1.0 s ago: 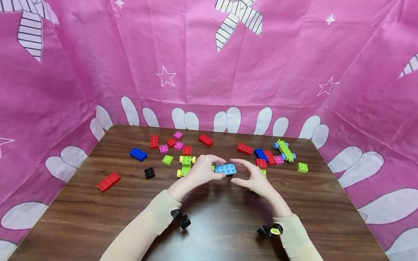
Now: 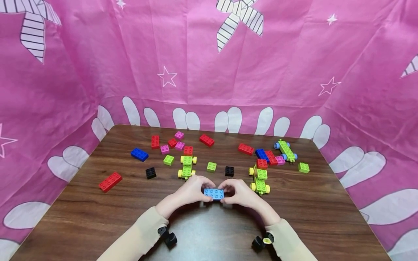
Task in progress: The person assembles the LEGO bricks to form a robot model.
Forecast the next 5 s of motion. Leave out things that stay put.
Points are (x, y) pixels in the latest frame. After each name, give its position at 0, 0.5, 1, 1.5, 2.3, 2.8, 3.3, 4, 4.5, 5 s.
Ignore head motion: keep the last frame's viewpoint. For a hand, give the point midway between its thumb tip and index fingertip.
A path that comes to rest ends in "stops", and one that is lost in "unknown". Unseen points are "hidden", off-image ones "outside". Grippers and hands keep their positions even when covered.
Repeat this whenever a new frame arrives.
light blue 2x4 brick: (214, 194) (213, 200) (213, 203) stops
left hand: (218, 196) (217, 203) (216, 205) (214, 208) stops
right hand: (223, 198) (223, 205) (223, 207) (223, 208) (223, 203) (227, 197) (234, 185) (273, 155) stops

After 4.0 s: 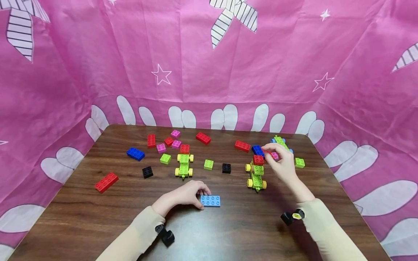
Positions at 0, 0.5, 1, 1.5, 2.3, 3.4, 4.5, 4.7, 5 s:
red 2x4 brick: (265, 153) (265, 153) (265, 153) (265, 153) (268, 152) (271, 149) (261, 145) (254, 149) (244, 157)
right hand: (269, 151) (271, 150) (271, 151) (271, 153) (269, 155) (274, 149) (264, 145) (256, 150) (246, 158)

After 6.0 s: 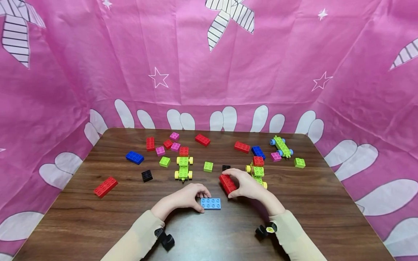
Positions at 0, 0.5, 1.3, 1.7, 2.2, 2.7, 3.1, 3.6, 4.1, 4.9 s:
red 2x4 brick: (228, 184) (227, 189) (228, 190) (227, 188) (227, 188) (227, 188) (227, 189) (227, 188) (225, 188) (220, 198)
right hand: (229, 186) (228, 191) (228, 191) (229, 187) (229, 190) (229, 191) (229, 192) (226, 192) (224, 191) (219, 204)

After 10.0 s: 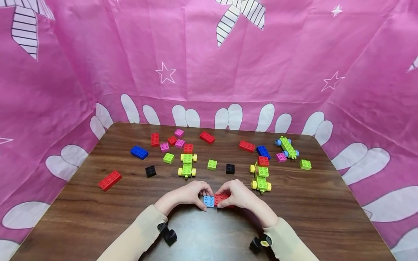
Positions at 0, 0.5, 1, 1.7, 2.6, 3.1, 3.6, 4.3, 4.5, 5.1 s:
red 2x4 brick: (110, 181) (110, 181) (110, 181) (110, 181) (110, 181) (111, 179) (112, 178) (133, 167) (149, 166) (186, 177)
left hand: (213, 206) (213, 206) (211, 205) (172, 176) (124, 176) (117, 180) (117, 178) (140, 167) (157, 167) (194, 179)

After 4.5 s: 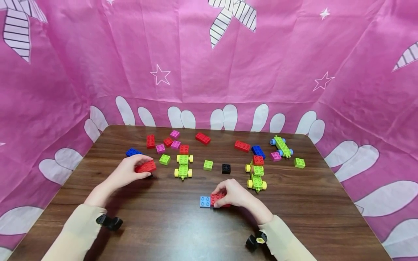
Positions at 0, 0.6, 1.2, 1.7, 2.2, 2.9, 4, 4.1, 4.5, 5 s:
red 2x4 brick: (145, 167) (182, 177) (195, 188) (199, 193) (202, 197) stops
left hand: (153, 168) (190, 180) (205, 191) (209, 197) (210, 202) stops

